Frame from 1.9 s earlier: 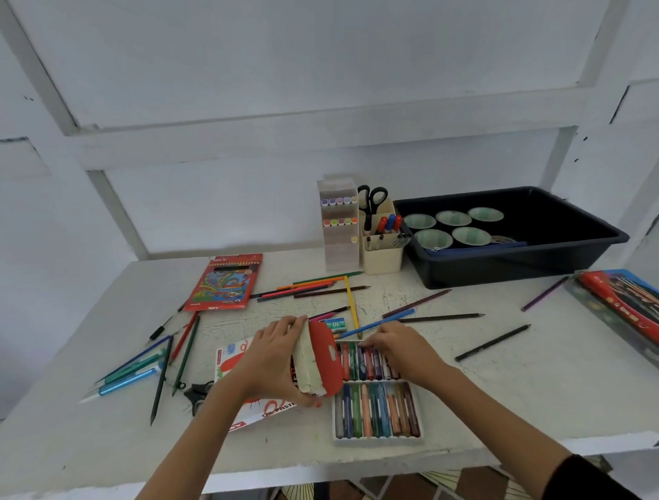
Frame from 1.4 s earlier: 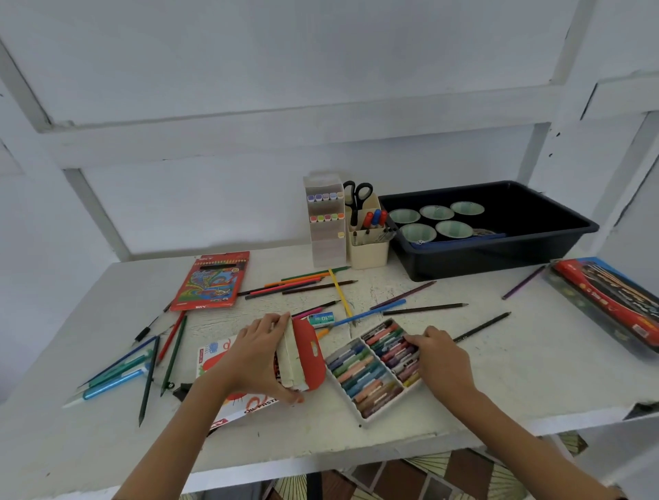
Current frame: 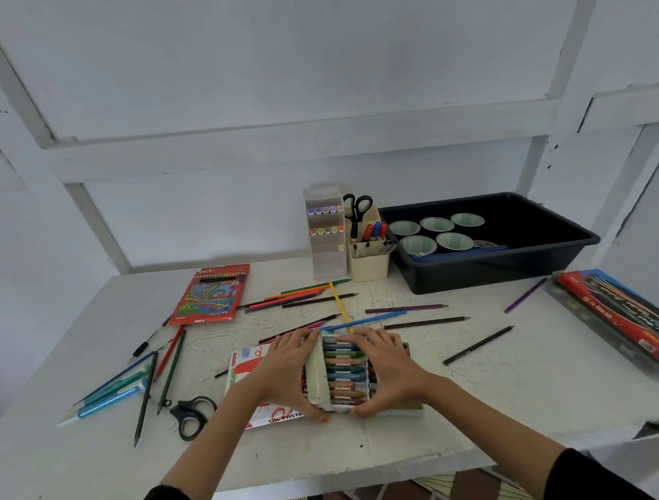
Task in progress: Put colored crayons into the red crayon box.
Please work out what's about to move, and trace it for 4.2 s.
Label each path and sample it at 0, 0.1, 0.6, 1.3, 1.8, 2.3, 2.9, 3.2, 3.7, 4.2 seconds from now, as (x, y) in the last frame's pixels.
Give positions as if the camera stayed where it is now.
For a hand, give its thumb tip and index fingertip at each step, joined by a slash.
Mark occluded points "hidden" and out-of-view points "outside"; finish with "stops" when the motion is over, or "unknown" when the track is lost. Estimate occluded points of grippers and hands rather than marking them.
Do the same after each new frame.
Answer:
white oil pastels box: (274, 383) (274, 385) (285, 382) (310, 387) (318, 387) (322, 377) (324, 379) (333, 362) (486, 393) (560, 393)
left hand: (330, 415)/(322, 327) (331, 419)/(324, 330) (343, 425)/(340, 337) (368, 421)/(357, 330) (384, 409)/(354, 316) (387, 391)/(345, 303) (359, 354)/(338, 301) (335, 326)/(330, 313) (454, 360)/(440, 342) (514, 371)/(489, 355)
right hand: (348, 406)/(337, 336) (351, 410)/(336, 340) (337, 414)/(322, 338) (366, 360)/(371, 354) (346, 379)/(357, 345) (370, 350)/(368, 347) (360, 347)/(358, 339) (366, 318)/(367, 315) (507, 344)/(523, 335) (563, 366)/(565, 353)

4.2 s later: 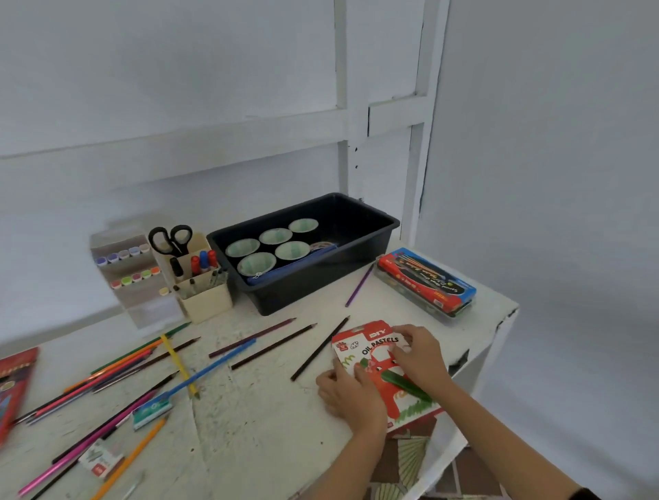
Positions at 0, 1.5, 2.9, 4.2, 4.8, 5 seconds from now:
white oil pastels box: (386, 374) (361, 329) stops
red colored pencil box: (12, 390) (12, 390) (49, 393) (229, 457) (212, 459) (212, 459)
black colored pencil: (319, 348) (319, 348) (319, 348) (319, 348) (319, 348) (285, 348)
left hand: (355, 364)/(335, 356) (172, 374)/(172, 360) outside outside/(183, 430) outside/(191, 408) outside/(191, 409)
right hand: (390, 343)/(390, 330) (203, 379)/(184, 379) (46, 371)/(43, 386) (256, 425)/(267, 412) (273, 384)/(264, 384) (309, 345)/(295, 326)

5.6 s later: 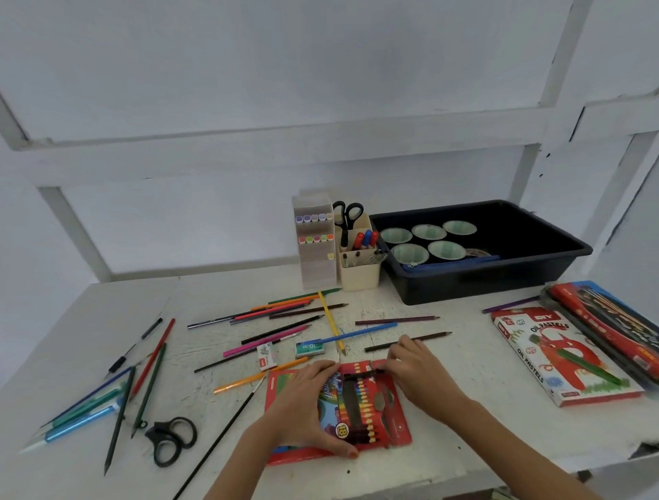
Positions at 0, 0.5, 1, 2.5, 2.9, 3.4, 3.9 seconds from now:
dark brown colored pencil: (409, 341) (409, 341) (409, 341) (400, 375) (377, 371) hidden hidden
left hand: (356, 447)/(341, 359) (354, 446)/(339, 360) (354, 448)/(340, 361) (358, 448)/(344, 362) (358, 449)/(344, 362) (359, 449)/(343, 361) (367, 436)/(349, 352)
right hand: (390, 404)/(380, 379) (377, 394)/(373, 375) (393, 363)/(389, 354) (422, 394)/(411, 377) (368, 368)/(369, 367) (370, 370)/(371, 361) (453, 313)/(446, 305)

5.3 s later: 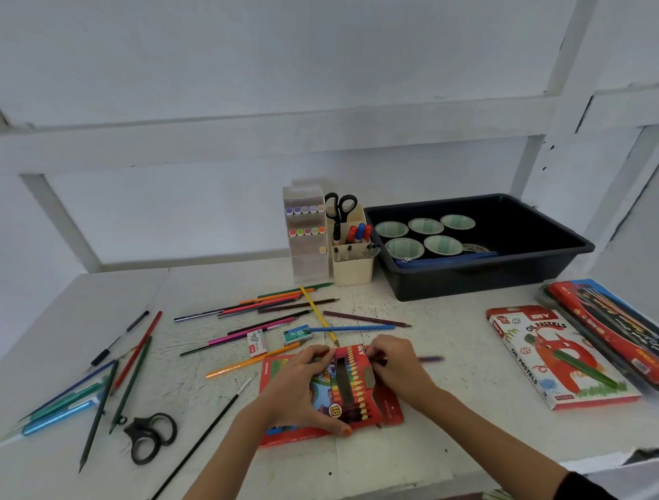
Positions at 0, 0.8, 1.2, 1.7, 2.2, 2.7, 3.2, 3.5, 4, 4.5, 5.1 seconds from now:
purple colored pencil: (420, 360) (381, 358) hidden hidden hidden hidden hidden hidden hidden hidden hidden
blue colored pencil: (350, 329) (350, 329) (350, 329) (341, 328) (347, 313) (395, 343) (381, 357) (370, 360) (344, 364) hidden hidden
maroon colored pencil: (367, 319) (367, 319) (367, 319) (367, 319) (367, 319) (367, 319) (367, 319) (367, 319) (367, 319) (342, 324) (402, 347)
right hand: (365, 357)/(363, 359) (364, 358)/(367, 348) (363, 358)/(369, 346) (374, 345)/(364, 339) (354, 320)/(353, 314) (387, 343)/(401, 315) (376, 359)/(375, 348) (366, 360)/(371, 337) (363, 356)/(365, 351) (378, 334)/(372, 331) (444, 335)/(437, 332)

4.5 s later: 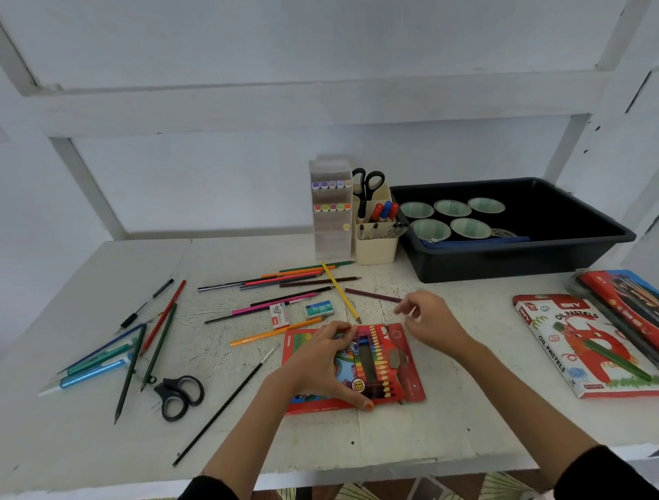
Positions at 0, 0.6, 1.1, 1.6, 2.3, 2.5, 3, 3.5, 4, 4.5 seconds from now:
red colored pencil box: (351, 368) (351, 368) (352, 371) (339, 378) (329, 376) stops
maroon colored pencil: (381, 297) (437, 325) (403, 347) hidden hidden hidden hidden hidden hidden hidden
yellow colored pencil: (341, 292) (341, 292) (341, 292) (341, 292) (341, 290) (364, 300) (417, 358) hidden hidden hidden
left hand: (370, 401)/(358, 325) (370, 401)/(358, 325) (371, 403)/(357, 328) (358, 412)/(344, 332) (345, 412)/(335, 328) stops
right hand: (401, 314)/(395, 310) (469, 318)/(461, 315) (390, 347)/(389, 343) (376, 355)/(378, 351) (362, 307)/(359, 303) (396, 311)/(390, 307) (452, 341)/(440, 340) (371, 360)/(366, 360) (353, 354)/(365, 351) (378, 329)/(372, 334)

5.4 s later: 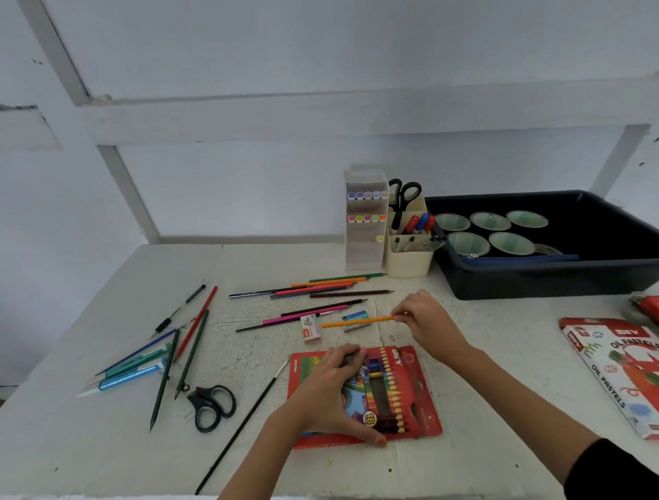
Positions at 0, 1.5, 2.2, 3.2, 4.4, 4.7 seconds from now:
dark violet colored pencil: (322, 307) (322, 307) (318, 308) (406, 320) (409, 369) hidden
pink colored pencil: (306, 314) (306, 314) (304, 315) (389, 317) (402, 323) (402, 323)
left hand: (382, 436)/(367, 345) (378, 427)/(367, 342) stops
right hand: (395, 314)/(391, 314) (391, 373)/(404, 365) (340, 302)/(331, 294) (433, 327)/(427, 321) (389, 374)/(401, 369) (411, 366)/(406, 361)

